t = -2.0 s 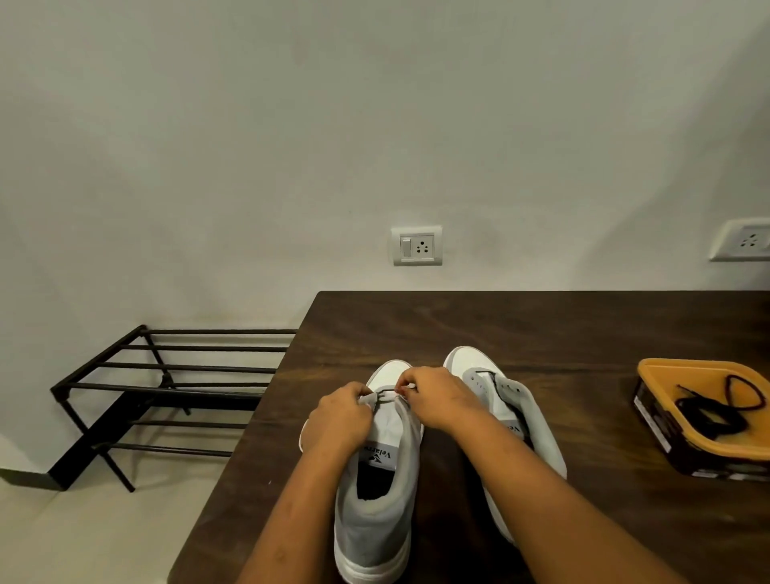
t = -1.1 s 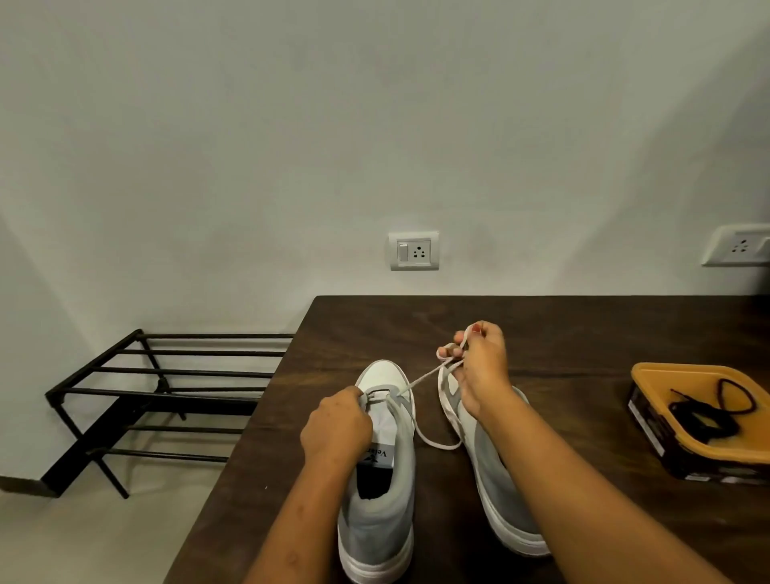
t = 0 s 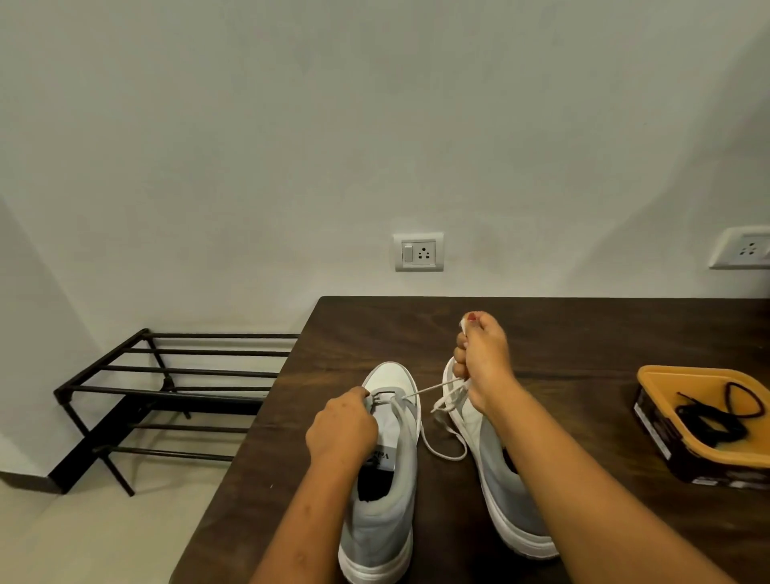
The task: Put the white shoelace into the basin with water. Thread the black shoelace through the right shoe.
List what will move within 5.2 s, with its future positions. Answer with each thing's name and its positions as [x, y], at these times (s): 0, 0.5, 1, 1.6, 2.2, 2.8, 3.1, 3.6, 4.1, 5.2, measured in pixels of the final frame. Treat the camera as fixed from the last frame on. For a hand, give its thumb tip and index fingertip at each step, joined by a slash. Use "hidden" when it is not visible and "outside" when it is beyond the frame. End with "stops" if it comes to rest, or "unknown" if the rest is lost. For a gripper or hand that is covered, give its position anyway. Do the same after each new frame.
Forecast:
white shoelace: [448, 397] [440, 440] [457, 405] [437, 480] [429, 500] [198, 476] outside outside outside hidden
grey and white sneaker: [383, 476] [380, 477] [382, 476] [382, 477] [381, 478] [371, 476] [371, 476] [371, 476] [371, 476] [385, 440]
grey and white sneaker: [499, 464] [499, 464] [499, 464] [499, 464] [499, 464] [499, 464] [499, 464] [499, 464] [499, 464] [510, 438]
left hand: [360, 403]/[368, 388] [360, 403]/[368, 392] [361, 402]/[367, 391] [367, 389]/[370, 377] [366, 399]/[372, 382] [246, 485]/[232, 429] outside outside outside [408, 468]/[411, 421]
right hand: [467, 319]/[455, 321] [417, 375]/[412, 385] [469, 323]/[460, 325] [438, 446]/[430, 431] [426, 435]/[425, 432] [230, 453]/[217, 451] outside outside outside [482, 506]/[465, 424]

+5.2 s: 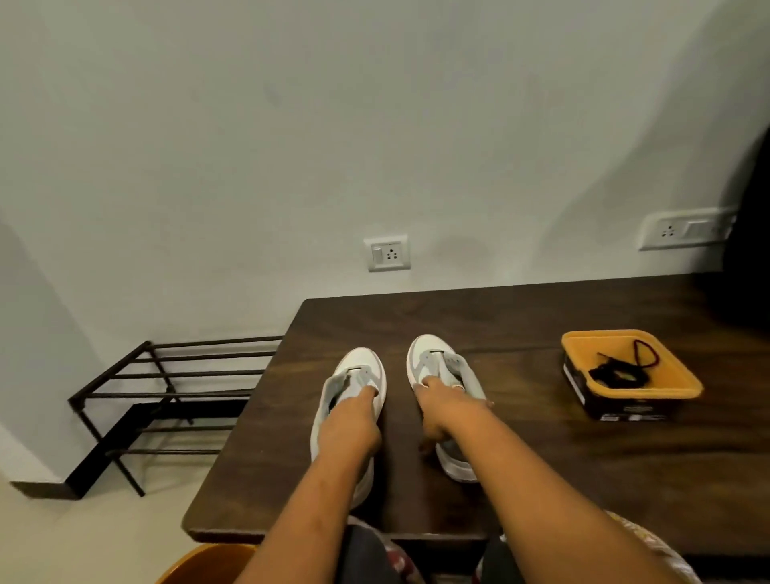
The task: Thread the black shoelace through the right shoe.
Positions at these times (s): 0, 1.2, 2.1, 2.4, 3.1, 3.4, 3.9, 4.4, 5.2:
grey and white sneaker: [351, 403] [334, 401] stops
grey and white sneaker: [448, 391] [429, 385] [434, 389] [433, 399] [424, 413] stops
black shoelace: [620, 373] [620, 373] [579, 386] [553, 342] [401, 338] [383, 345] [390, 360] [445, 350] [441, 399]
orange and black plastic container: [628, 373] [614, 377] [587, 384] stops
left hand: [366, 419]/[370, 385] [470, 375]/[461, 349] [453, 384]/[429, 344] [452, 395]/[428, 352] [389, 330]/[400, 319] [369, 319]/[375, 324] [365, 328]/[371, 336] [347, 344]/[362, 328] [387, 330]/[393, 316]
right hand: [425, 443]/[415, 385] [557, 367]/[551, 362] [555, 396]/[562, 396] [556, 342]/[559, 344] [402, 326]/[400, 336] [394, 346]/[384, 327] [412, 351]/[401, 347] [439, 320]/[449, 329] [458, 349]/[443, 343]

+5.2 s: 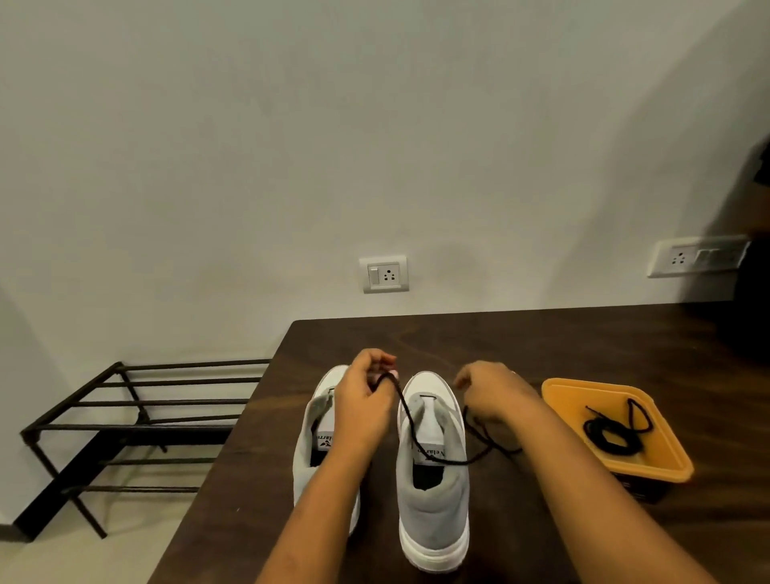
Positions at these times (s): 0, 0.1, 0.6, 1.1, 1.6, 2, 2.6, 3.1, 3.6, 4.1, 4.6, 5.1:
grey and white sneaker: [320, 448] [320, 448] [320, 448] [320, 448] [316, 437] [245, 465] [240, 477] stops
grey and white sneaker: [432, 472] [432, 472] [432, 472] [432, 472] [431, 472] [386, 490] [388, 476] [393, 470] [389, 478] [389, 478] [394, 485] [394, 497]
black shoelace: [451, 455] [463, 452] [480, 417] [482, 456] [487, 489] [492, 437] [486, 468] [497, 456] [495, 462] [490, 466] [489, 474] [489, 480]
left hand: [390, 374]/[397, 360] [416, 385]/[410, 337] [359, 405]/[386, 378] [409, 394]/[408, 359] [329, 448]/[334, 395] [263, 472]/[271, 417] [410, 415]/[393, 415] [402, 458]/[406, 444] [405, 455]/[420, 436] [408, 433]/[429, 440] [414, 444]/[433, 448] [415, 458]/[420, 463]
right hand: [468, 394]/[450, 384] [423, 355]/[409, 349] [486, 372]/[469, 376] [411, 390]/[388, 385] [425, 442]/[450, 440] [401, 455]/[407, 432] [434, 410]/[417, 419] [417, 404]/[411, 410] [430, 424]/[430, 435] [433, 430]/[431, 438] [426, 437]/[426, 436] [431, 455]/[426, 445]

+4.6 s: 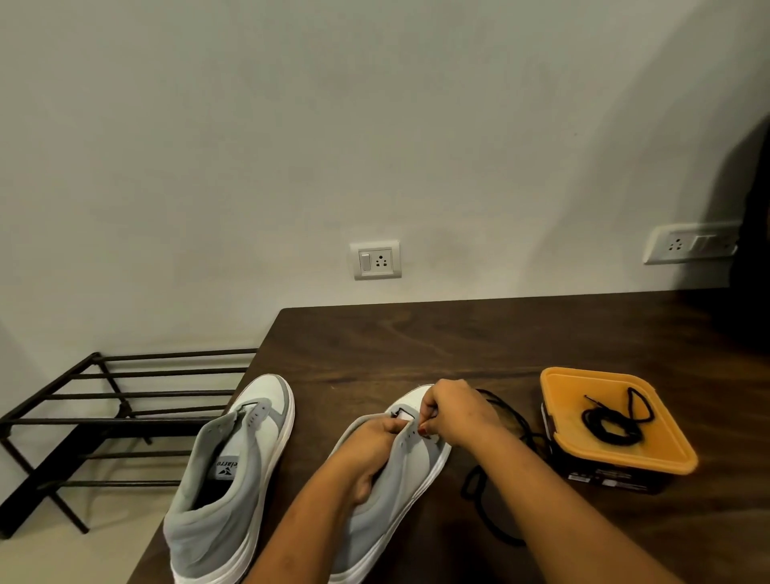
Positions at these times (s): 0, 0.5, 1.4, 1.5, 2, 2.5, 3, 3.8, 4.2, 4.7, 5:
grey and white sneaker: [389, 482] [389, 494] [392, 512] [391, 512] [390, 515] [390, 508] [393, 508] [398, 495] stops
black shoelace: [487, 467] [488, 474] [469, 454] [467, 454] [475, 447] [468, 427] [470, 425] [384, 422] [406, 425] [453, 453] [455, 461]
left hand: [410, 437]/[429, 441] [411, 452]/[415, 457] [303, 402]/[314, 403] [284, 392]/[292, 387] [379, 440]/[365, 440] [235, 359]/[241, 362] [376, 443]/[369, 428] [288, 385]/[285, 387] [366, 347]/[386, 343] [390, 375]/[394, 386] [424, 411]/[428, 402]
right hand: [422, 429]/[422, 428] [427, 449]/[422, 438] [383, 465]/[374, 445] [383, 466]/[372, 445] [378, 448]/[373, 439] [386, 446]/[364, 443] [380, 443]/[373, 435] [411, 421]/[394, 423] [371, 370]/[358, 354] [434, 412]/[419, 341] [389, 352]/[371, 389]

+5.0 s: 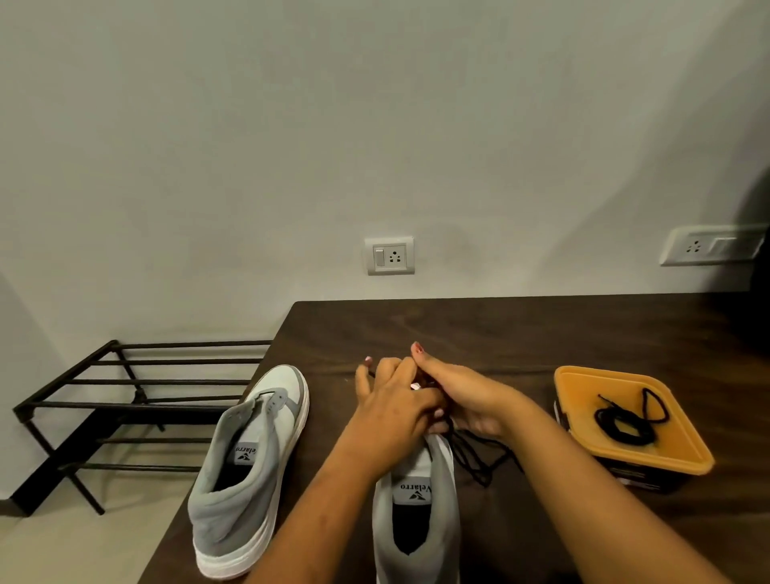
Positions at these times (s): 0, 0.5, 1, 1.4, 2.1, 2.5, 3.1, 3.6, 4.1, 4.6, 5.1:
grey and white sneaker: [415, 488] [414, 485] [406, 484] [401, 481] [397, 481] [394, 483] [413, 484] stops
black shoelace: [472, 453] [472, 442] [463, 448] [489, 423] [491, 440] [491, 441] [491, 430] [400, 417] [401, 417] [388, 420] [398, 433]
left hand: [441, 404]/[444, 395] [411, 417]/[400, 387] [371, 427]/[386, 434] [361, 435]/[379, 431] [357, 440]/[383, 435] [352, 442]/[376, 435] [383, 417]/[388, 422] [246, 364]/[254, 354] [382, 405]/[386, 424] [290, 350]/[299, 370] [362, 391]/[371, 399]
right hand: [408, 345]/[389, 380] [441, 366]/[423, 365] [400, 411]/[421, 417] [388, 409]/[399, 416] [401, 404]/[399, 407] [389, 405]/[392, 415] [395, 419]/[395, 427] [414, 427]/[395, 412] [408, 427]/[393, 420] [398, 441]/[390, 422] [410, 426]/[395, 409]

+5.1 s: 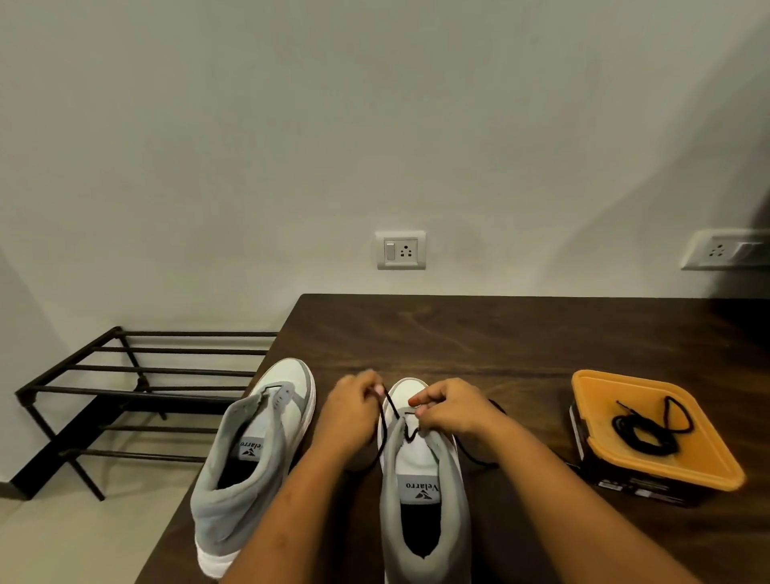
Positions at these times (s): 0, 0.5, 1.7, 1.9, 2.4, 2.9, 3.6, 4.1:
black shoelace: [409, 434] [406, 420] [456, 347] [517, 405] [505, 447] [502, 444] [490, 431] [494, 445]
left hand: [372, 388]/[382, 397] [327, 364]/[336, 381] [434, 336]/[452, 337] [515, 509]/[552, 500] [420, 340]/[449, 359] [442, 373]/[448, 375] [430, 381]/[416, 367] [414, 432]/[394, 421]
right hand: [422, 426]/[406, 408] [440, 421]/[419, 415] [493, 359]/[501, 376] [484, 358]/[486, 398] [442, 344]/[423, 355] [440, 391]/[427, 372] [439, 391]/[429, 407] [458, 376]/[436, 375]

